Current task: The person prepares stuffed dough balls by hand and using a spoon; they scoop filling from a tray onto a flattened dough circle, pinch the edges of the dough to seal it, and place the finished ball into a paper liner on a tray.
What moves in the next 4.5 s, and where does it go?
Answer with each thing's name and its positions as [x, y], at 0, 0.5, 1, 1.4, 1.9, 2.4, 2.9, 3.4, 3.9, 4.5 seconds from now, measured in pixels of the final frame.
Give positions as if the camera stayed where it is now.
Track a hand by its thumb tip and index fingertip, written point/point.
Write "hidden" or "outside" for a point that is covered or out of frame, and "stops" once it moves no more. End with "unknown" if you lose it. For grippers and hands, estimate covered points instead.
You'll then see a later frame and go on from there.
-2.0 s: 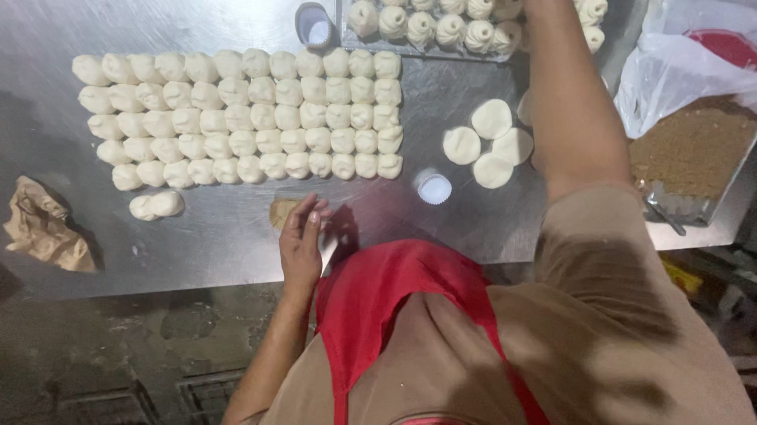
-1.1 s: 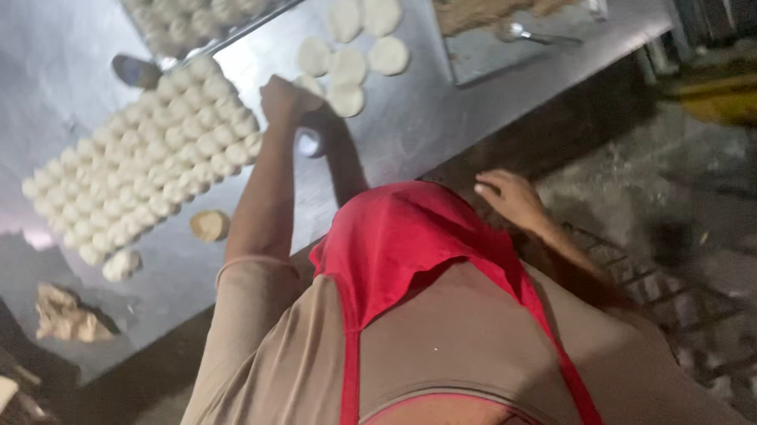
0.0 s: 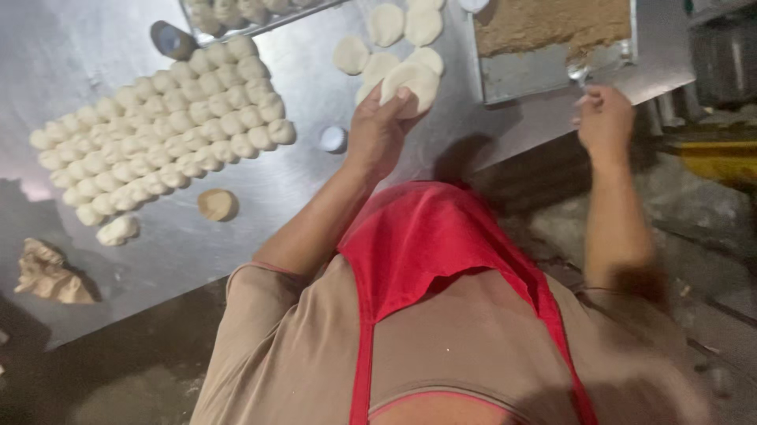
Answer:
metal spoon: [582, 78] [591, 48] [585, 58] [581, 65] [577, 73] [569, 83] [589, 78] [621, 74] [588, 89] [586, 86]
flattened dough circle: [409, 89] [431, 91] [411, 84] [406, 83] [416, 96] [468, 86] [583, 55] [642, 46] [605, 43] [506, 125]
left hand: [403, 90]/[409, 72] [390, 110]/[391, 101] [380, 114]/[378, 101] [383, 115]/[378, 99] [379, 117]/[382, 109] [413, 106]/[415, 95] [515, 51]/[527, 57] [559, 63]/[556, 54] [515, 55]/[515, 30] [459, 117]/[466, 76]
right hand: [584, 98]/[584, 88] [581, 88]/[576, 69] [577, 71]/[574, 71] [573, 76]/[572, 76] [575, 97]/[571, 89] [556, 95]/[555, 84] [580, 104]/[575, 91] [603, 105]/[594, 90] [586, 105]/[587, 95] [490, 132]/[488, 85]

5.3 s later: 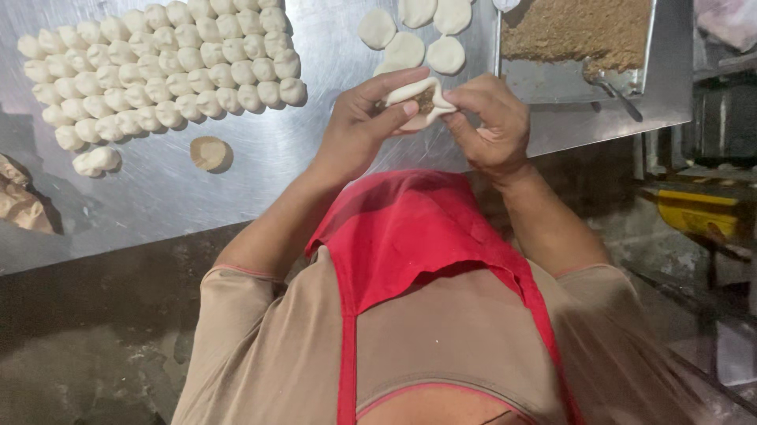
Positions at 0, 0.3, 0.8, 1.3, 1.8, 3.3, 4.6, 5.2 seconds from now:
flattened dough circle: [416, 103] [439, 102] [444, 80] [436, 76] [435, 63] [412, 86] [397, 76] [410, 72]
left hand: [412, 107]/[424, 75] [429, 111]/[445, 76] [440, 92]/[429, 31] [430, 87]/[411, 35] [432, 77]/[414, 25] [404, 81]/[384, 35] [377, 64]/[380, 61] [398, 69]/[395, 59]
right hand: [444, 111]/[450, 96] [466, 108]/[462, 79] [472, 89]/[469, 67] [467, 79]/[461, 62] [467, 71]/[462, 57] [428, 83]/[429, 73] [408, 79]/[404, 59] [429, 77]/[425, 58]

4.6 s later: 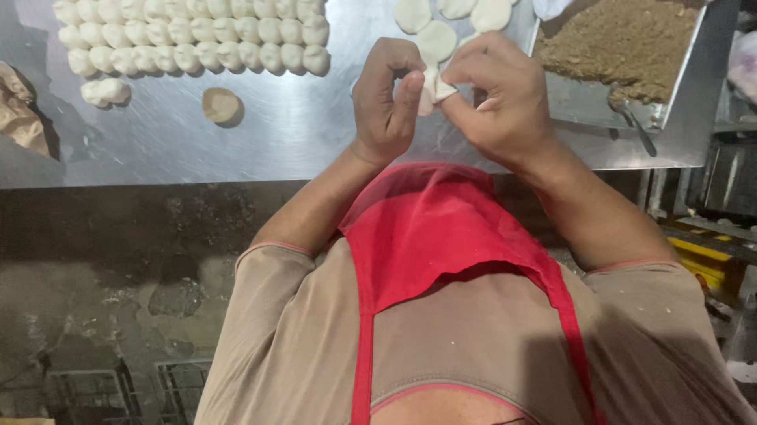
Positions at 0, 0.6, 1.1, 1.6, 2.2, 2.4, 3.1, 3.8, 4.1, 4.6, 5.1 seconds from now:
flattened dough circle: [433, 89] [447, 88] [426, 104] [388, 124] [350, 113] [336, 107] [321, 113] [322, 105] [318, 120] [345, 89] [361, 99]
left hand: [416, 73]/[418, 69] [438, 84]/[435, 71] [417, 134]/[402, 88] [386, 114]/[378, 102] [346, 113]/[332, 90] [328, 98]/[328, 77] [329, 149]/[302, 93] [303, 112]/[305, 84] [332, 148]/[305, 106] [232, 114]/[229, 101] [252, 138]/[259, 130]
right hand: [443, 93]/[443, 73] [464, 97]/[465, 78] [447, 108]/[442, 88] [412, 123]/[405, 111] [369, 108]/[365, 94] [354, 107]/[351, 93] [340, 114]/[330, 91] [337, 99]/[329, 86] [337, 118]/[323, 96] [356, 86]/[349, 75] [368, 96]/[367, 88]

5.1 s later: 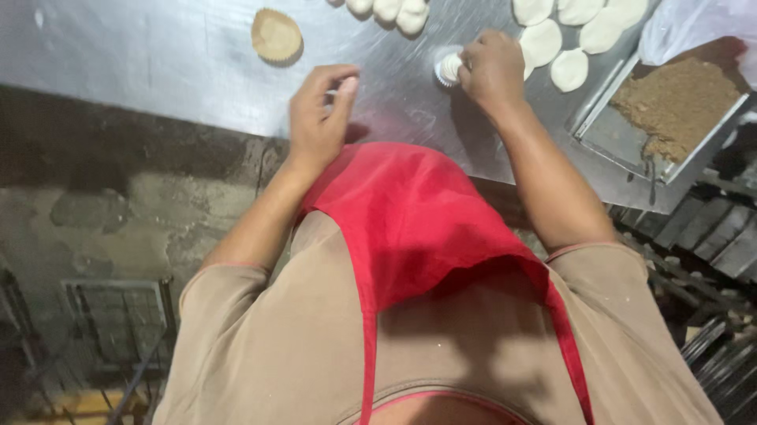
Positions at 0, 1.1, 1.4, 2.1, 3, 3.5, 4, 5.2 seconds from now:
metal spoon: [652, 175] [652, 175] [652, 175] [652, 175] [652, 175] [652, 175] [652, 175] [706, 200]
flattened dough circle: [451, 68] [473, 80] [462, 76] [417, 85] hidden hidden hidden hidden
flattened dough circle: [532, 8] [532, 8] [532, 8] [532, 8] [532, 8] [532, 8] [532, 8] [595, 101]
stack of white paper liners: [442, 60] [442, 60] [442, 60] [442, 60] [404, 3] outside outside [525, 59]
left hand: [348, 86]/[355, 77] [441, 31]/[452, 18] [463, 38]/[474, 30] [411, 44]/[434, 61] [404, 5]/outside outside outside [607, 117]/[613, 97]
right hand: [460, 68]/[463, 59] [485, 83]/[488, 72] [475, 86]/[478, 61] [424, 90]/[421, 75] unknown

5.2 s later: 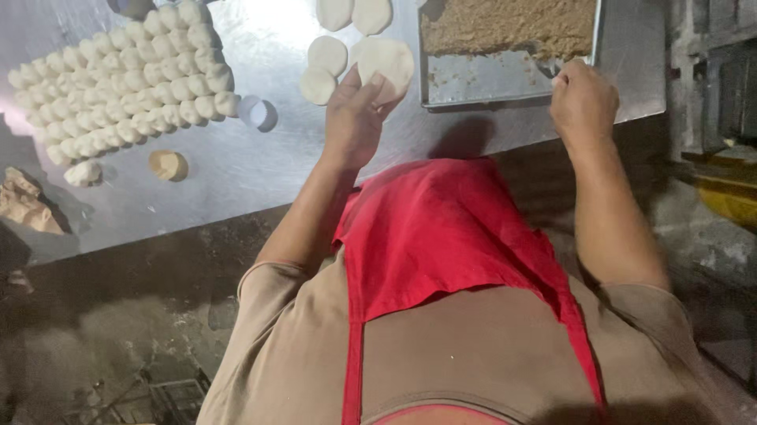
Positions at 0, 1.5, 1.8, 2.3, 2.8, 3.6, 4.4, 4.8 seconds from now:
metal spoon: [550, 72] hidden [568, 44] [559, 63] [549, 67] [536, 66] [481, 77] [450, 85]
flattened dough circle: [384, 68] [351, 103] [351, 105] [388, 78] [397, 79] [385, 84] [417, 76] [427, 73]
left hand: [380, 81]/[381, 59] [347, 101]/[352, 88] [349, 102]/[353, 92] [388, 79]/[392, 64] [401, 79]/[403, 64] [387, 86]/[389, 70] [402, 71]/[415, 63] [433, 75]/[433, 62]
right hand: [560, 80]/[567, 82] [589, 39]/[598, 37] [573, 58]/[575, 46] [567, 75]/[565, 61] [555, 83]/[552, 72] [547, 86]/[545, 78] [498, 90]/[492, 78] [473, 99]/[464, 85]

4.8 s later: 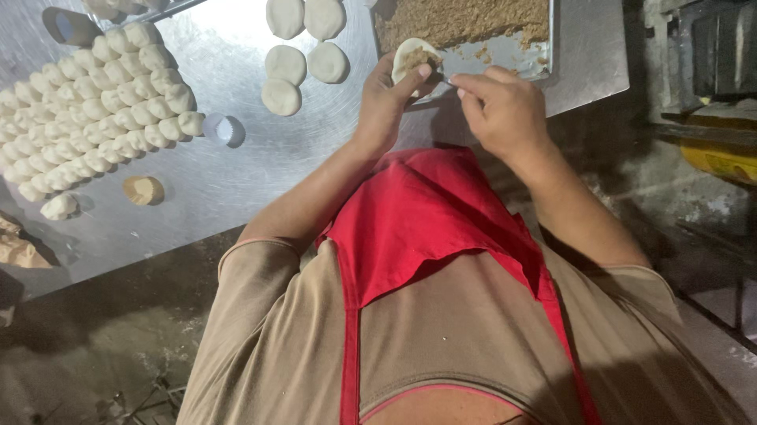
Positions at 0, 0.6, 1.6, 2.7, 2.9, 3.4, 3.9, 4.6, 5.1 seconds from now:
metal spoon: [440, 77] [520, 51] [506, 22] stops
flattened dough circle: [416, 66] [406, 55] [305, 113] [286, 124] [280, 119] [270, 120] [266, 117] [254, 117] [253, 116]
left hand: [422, 68]/[421, 54] [405, 61]/[404, 35] [301, 126]/[297, 90] [274, 126]/[286, 100] [279, 129]/[270, 96] [271, 130]/[261, 96] [269, 126]/[254, 98] [261, 120]/[220, 101] [262, 119]/[210, 97]
right hand: [464, 90]/[454, 76] [544, 71]/[536, 58] [426, 171]/[408, 161] [308, 120]/[289, 112] [305, 109]/[290, 96] [295, 103]/[272, 86] [289, 100]/[267, 87] [270, 112]/[258, 104] [264, 115]/[243, 105]

